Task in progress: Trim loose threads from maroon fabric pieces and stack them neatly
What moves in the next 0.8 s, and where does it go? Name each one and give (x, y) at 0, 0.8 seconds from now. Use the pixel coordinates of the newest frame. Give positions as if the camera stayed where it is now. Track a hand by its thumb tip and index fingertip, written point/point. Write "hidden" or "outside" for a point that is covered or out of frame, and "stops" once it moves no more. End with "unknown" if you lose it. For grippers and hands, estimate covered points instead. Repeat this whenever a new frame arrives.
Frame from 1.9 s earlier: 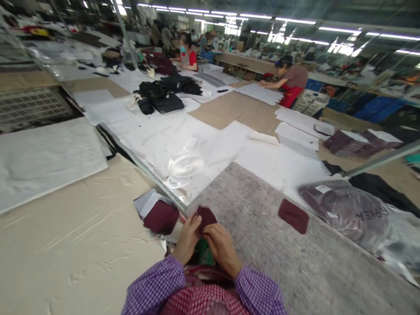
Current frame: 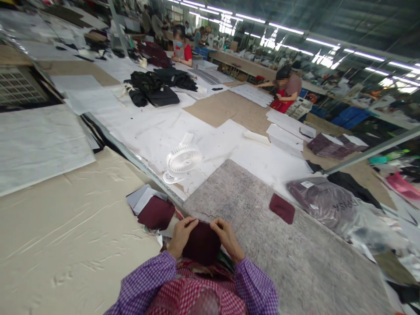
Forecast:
maroon fabric piece: (202, 242) (204, 229)
left hand: (199, 221)/(200, 224) (191, 212)/(197, 215)

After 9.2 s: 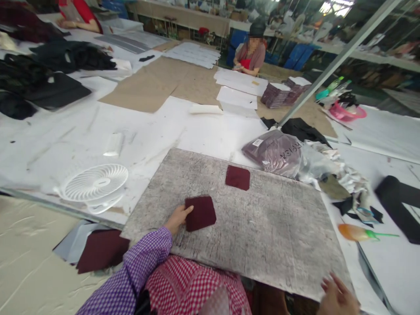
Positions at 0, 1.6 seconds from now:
right hand: (316, 266)/(313, 262) (195, 199)/(194, 200)

